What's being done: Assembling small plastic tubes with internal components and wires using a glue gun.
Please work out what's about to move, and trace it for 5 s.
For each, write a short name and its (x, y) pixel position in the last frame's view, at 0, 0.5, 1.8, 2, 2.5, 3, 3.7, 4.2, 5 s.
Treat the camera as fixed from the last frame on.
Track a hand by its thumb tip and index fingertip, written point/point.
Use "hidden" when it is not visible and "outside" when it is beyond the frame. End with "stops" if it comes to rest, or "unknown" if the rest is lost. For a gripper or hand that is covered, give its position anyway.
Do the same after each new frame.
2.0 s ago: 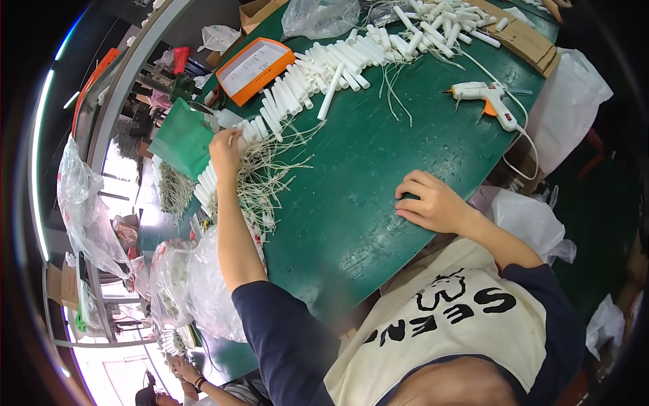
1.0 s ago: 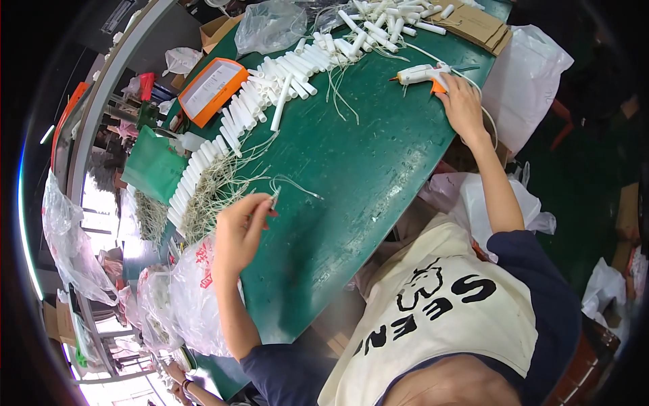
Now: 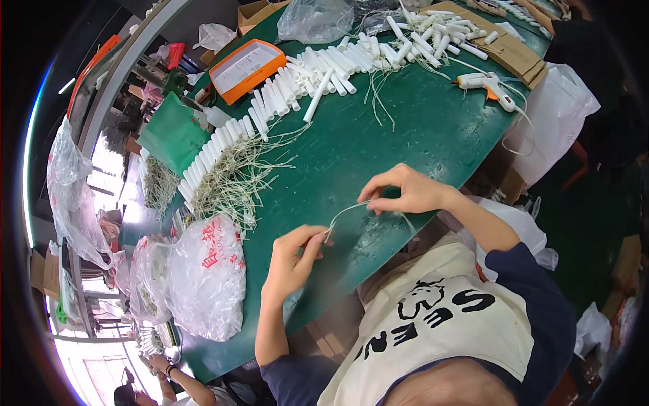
short white tube with wire: (303, 234) (303, 255) hidden hidden hidden hidden (300, 250) (278, 267) (287, 262)
long hollow white tube: (317, 95) (317, 95) (317, 95) (317, 95) (317, 95) (317, 95) (311, 99) (410, 139) (412, 165)
left hand: (320, 236)/(329, 234) (312, 242)/(308, 238) (314, 251)/(310, 242) (314, 251)/(310, 242) unknown
right hand: (372, 210)/(358, 194) (369, 114)/(360, 97) (408, 33)/(408, 29) (373, 46)/(368, 38) (385, 48)/(397, 40) (384, 47)/(386, 39) (324, 101)/(319, 91) (404, 148)/(399, 134) (406, 172)/(405, 162)

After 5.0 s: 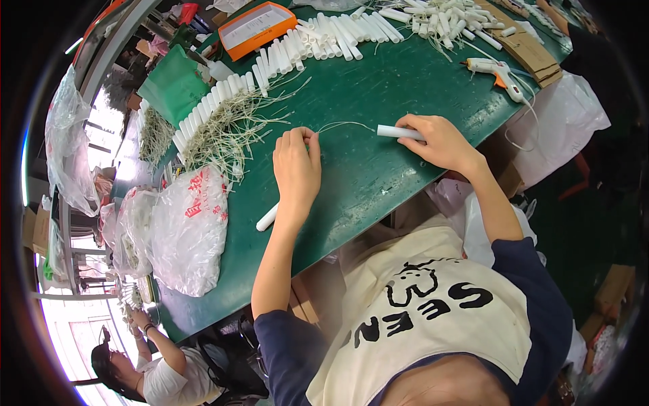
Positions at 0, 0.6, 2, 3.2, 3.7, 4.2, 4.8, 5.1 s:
short white tube with wire: (270, 216) (271, 215) hidden (309, 185) (310, 183) (310, 182) (312, 180) (308, 192)
long hollow white tube: (411, 134) (408, 136) (388, 152) (385, 156) (389, 151) stops
left hand: (314, 135)/(309, 136) (314, 134)/(308, 136) (320, 184)/(317, 174) (326, 170)/(327, 163) (327, 171)/(331, 164) (330, 172)/(334, 165) (331, 171)/(336, 165) (342, 170)/(338, 160)
right hand: (404, 139)/(403, 130) (401, 140)/(400, 131) (374, 162)/(370, 152) stops

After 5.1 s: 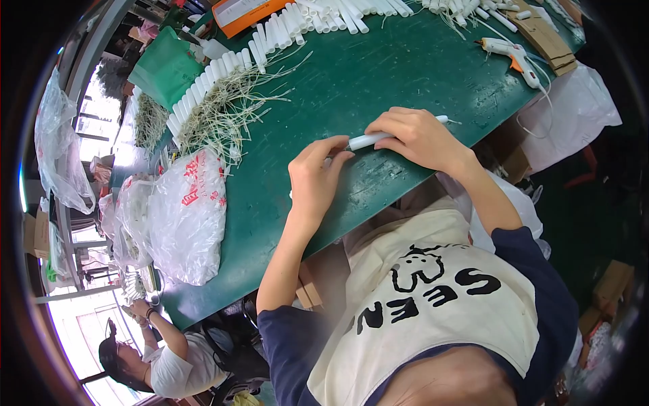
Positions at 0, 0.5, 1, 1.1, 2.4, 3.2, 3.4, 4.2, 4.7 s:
short white tube with wire: (310, 177) (319, 173) (335, 167) stops
long hollow white tube: hidden hidden hidden hidden (259, 26) (369, 132) (346, 94) (400, 107) (391, 80)
short white tube with wire: hidden hidden hidden hidden hidden hidden hidden (174, 133) (125, 102)
left hand: (347, 151)/(343, 140) (335, 166)/(326, 147) (344, 169)/(338, 153) (345, 166)/(337, 147) (233, 39)/(236, 46) (367, 145)/(358, 117) (308, 119)/(297, 100) (172, 126)/(170, 140) (128, 106)/(148, 99)
right hand: (380, 141)/(374, 130) (383, 143)/(378, 135) (389, 140)/(383, 130) (390, 141)/(382, 127) (402, 129)/(404, 109) (361, 132)/(327, 108) (375, 114)/(345, 111) (417, 131)/(401, 98) (396, 106)/(386, 103)

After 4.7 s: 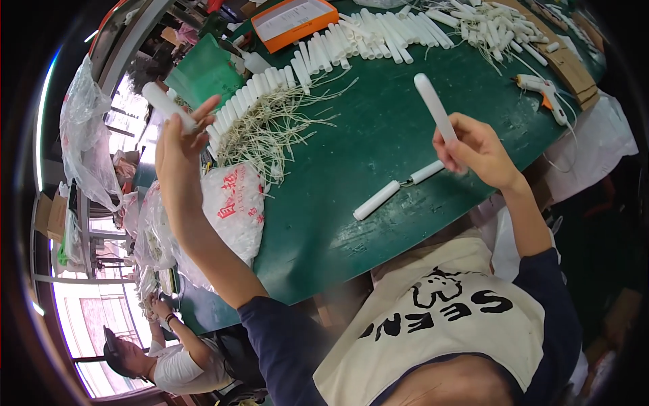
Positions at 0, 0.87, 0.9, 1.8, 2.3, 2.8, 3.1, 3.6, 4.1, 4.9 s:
long hollow white tube: (440, 120) (437, 142) (433, 146) (458, 135) (500, 107) (504, 128) (503, 127) (502, 132) (476, 151) (467, 153)
short white tube with wire: (169, 109) (365, 154) (366, 157) hidden hidden hidden (365, 175) (369, 178) (372, 181) (377, 174)
left hand: (173, 113)/(194, 108) (375, 167)/(367, 139) (372, 170)/(365, 142) (408, 164)/(402, 147) (411, 138)/(413, 136) (412, 140)/(413, 137) (407, 140)/(408, 135) (413, 142)/(413, 136) (397, 184)/(389, 165) (402, 165)/(396, 160)
right hand: (444, 146)/(434, 142) (417, 169)/(434, 141) (414, 170)/(433, 144) (438, 142)/(450, 134) (477, 106)/(478, 88) (494, 123)/(502, 121) (498, 124)/(505, 122) (489, 131)/(496, 124) (462, 157)/(470, 145) (452, 161)/(450, 149)

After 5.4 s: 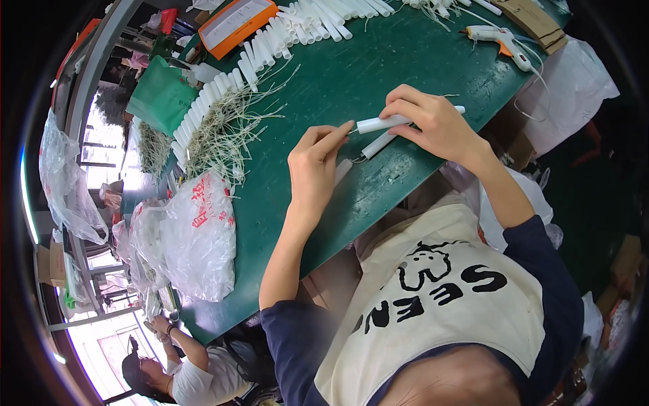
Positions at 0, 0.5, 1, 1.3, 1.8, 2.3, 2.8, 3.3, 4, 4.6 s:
short white tube with wire: (341, 172) (341, 172) (341, 172) (341, 172) (341, 172) (331, 176) (335, 177) (329, 183) stops
long hollow white tube: (383, 140) (383, 140) (383, 140) (383, 140) (383, 140) (398, 130) (402, 133) (402, 138) (394, 141) (394, 141)
long hollow white tube: (408, 118) (405, 120) (403, 122) (400, 121) (397, 114) (398, 119) (397, 126) (397, 131) (390, 132) (390, 132)
short white tube with wire: (323, 155) (319, 154) (320, 158) (322, 160) (334, 149) (330, 165) (330, 168) stops
long hollow white tube: hidden hidden hidden hidden hidden hidden hidden (260, 54) (330, 126) (371, 139)
left hand: (342, 141)/(350, 122) (340, 141)/(341, 132) (337, 142)/(338, 135) (335, 144)/(337, 137) (344, 156)/(339, 120) (342, 183)/(333, 150) (344, 176)/(323, 142) (272, 62)/(258, 68) (302, 131)/(299, 127) (190, 138)/(185, 153)
right hand: (393, 126)/(390, 115) (392, 127)/(387, 114) (389, 128)/(384, 114) (386, 129)/(382, 118) (383, 125)/(381, 114) (386, 151)/(375, 130) (385, 161)/(367, 140) (381, 167)/(362, 145) (359, 122)/(341, 96) (379, 141)/(370, 130)

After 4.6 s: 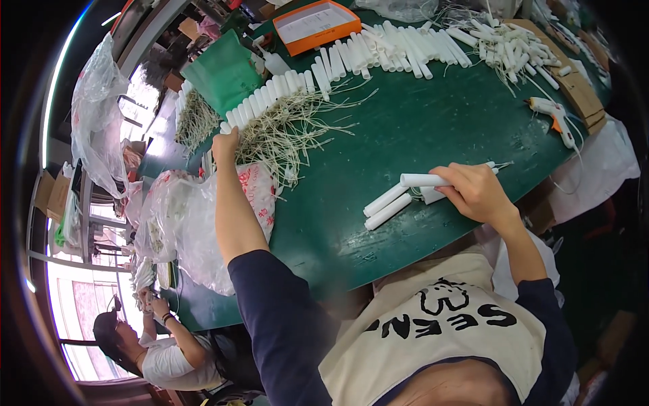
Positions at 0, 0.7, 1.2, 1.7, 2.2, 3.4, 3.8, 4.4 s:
long hollow white tube: (436, 180) (446, 161) (475, 122) (461, 135) (470, 144) (489, 159) (463, 159) (460, 160)
short white tube with wire: (226, 130) (292, 65) (326, 140) (369, 182) (364, 190) (374, 182) (371, 182) (376, 183)
left hand: (236, 124)/(226, 138) (287, 96)/(326, 95) (363, 145)/(355, 125) (368, 181)/(366, 169) (443, 154)/(441, 148) (421, 149)/(426, 130) (406, 159)/(408, 152) (399, 156)/(399, 153)
right hand: (442, 184)/(438, 172) (428, 190)/(434, 170) (448, 145)/(471, 148) (451, 146)/(463, 144) (458, 150)/(466, 141) (474, 161)/(479, 149) (451, 165)/(452, 156) (445, 164)/(446, 154)

